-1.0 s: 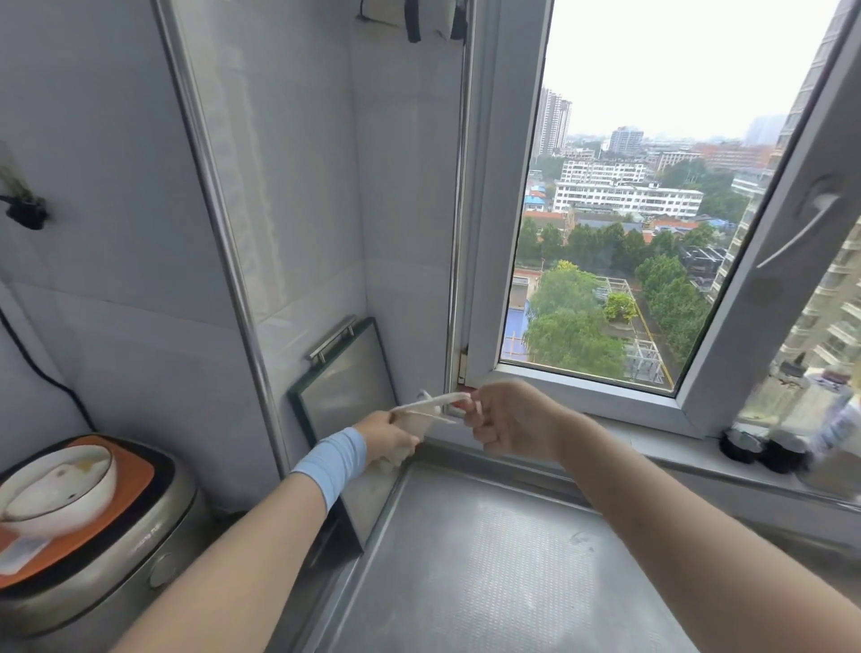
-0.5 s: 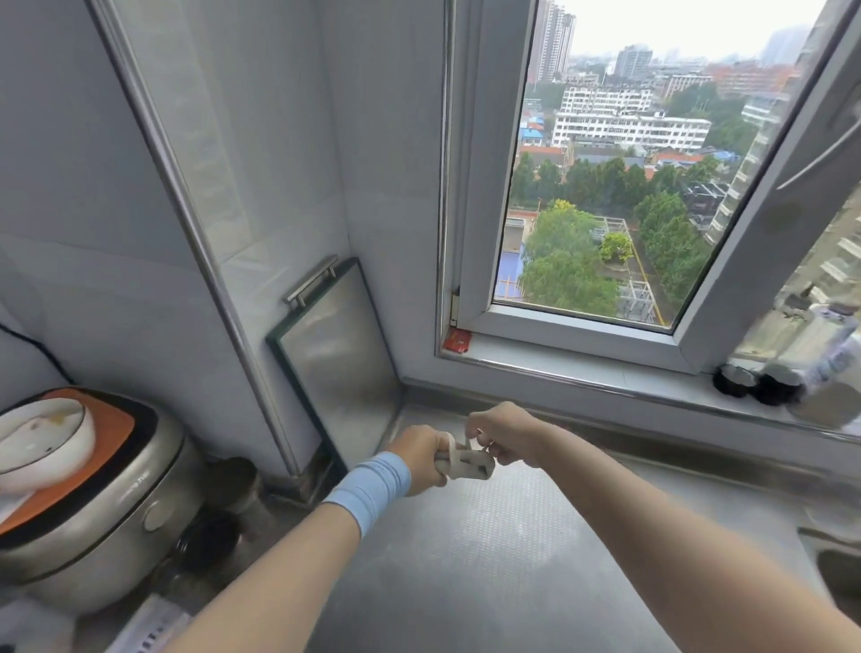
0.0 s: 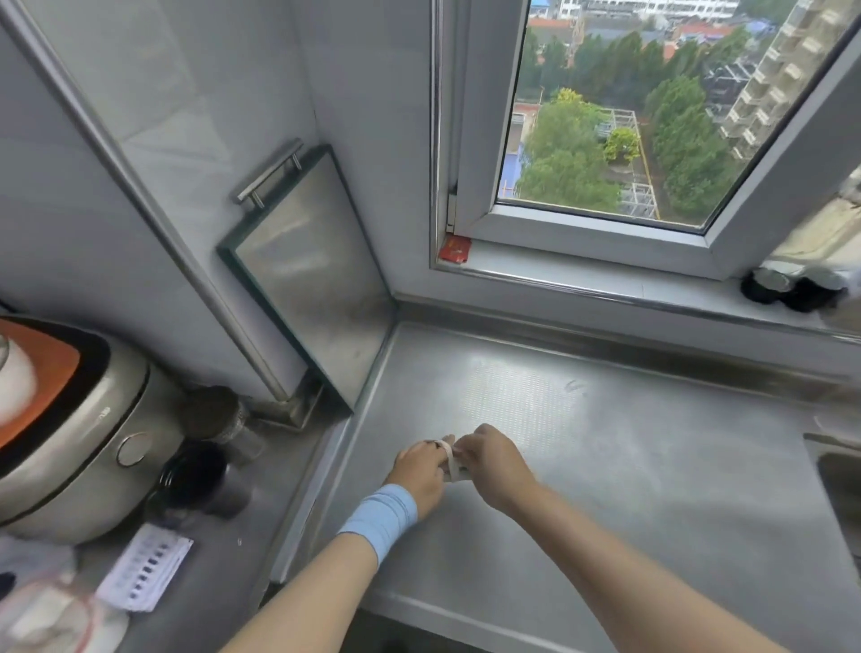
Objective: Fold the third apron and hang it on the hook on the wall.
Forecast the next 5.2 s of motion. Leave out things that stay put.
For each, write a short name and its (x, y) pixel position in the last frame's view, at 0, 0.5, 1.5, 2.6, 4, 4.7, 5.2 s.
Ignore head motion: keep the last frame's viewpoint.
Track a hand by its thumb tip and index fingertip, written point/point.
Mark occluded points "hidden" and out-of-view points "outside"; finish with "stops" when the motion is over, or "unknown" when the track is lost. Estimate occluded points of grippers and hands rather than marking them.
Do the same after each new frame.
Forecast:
folded beige apron: (453, 460) (448, 499) (447, 509) (409, 333) outside outside outside
left hand: (434, 466)/(455, 448) (450, 489)/(457, 478) (448, 503)/(432, 481) (398, 358)/(406, 325) outside outside outside
right hand: (464, 455)/(454, 459) (453, 498)/(452, 503) (455, 482)/(454, 486) (410, 273)/(404, 277) outside outside outside

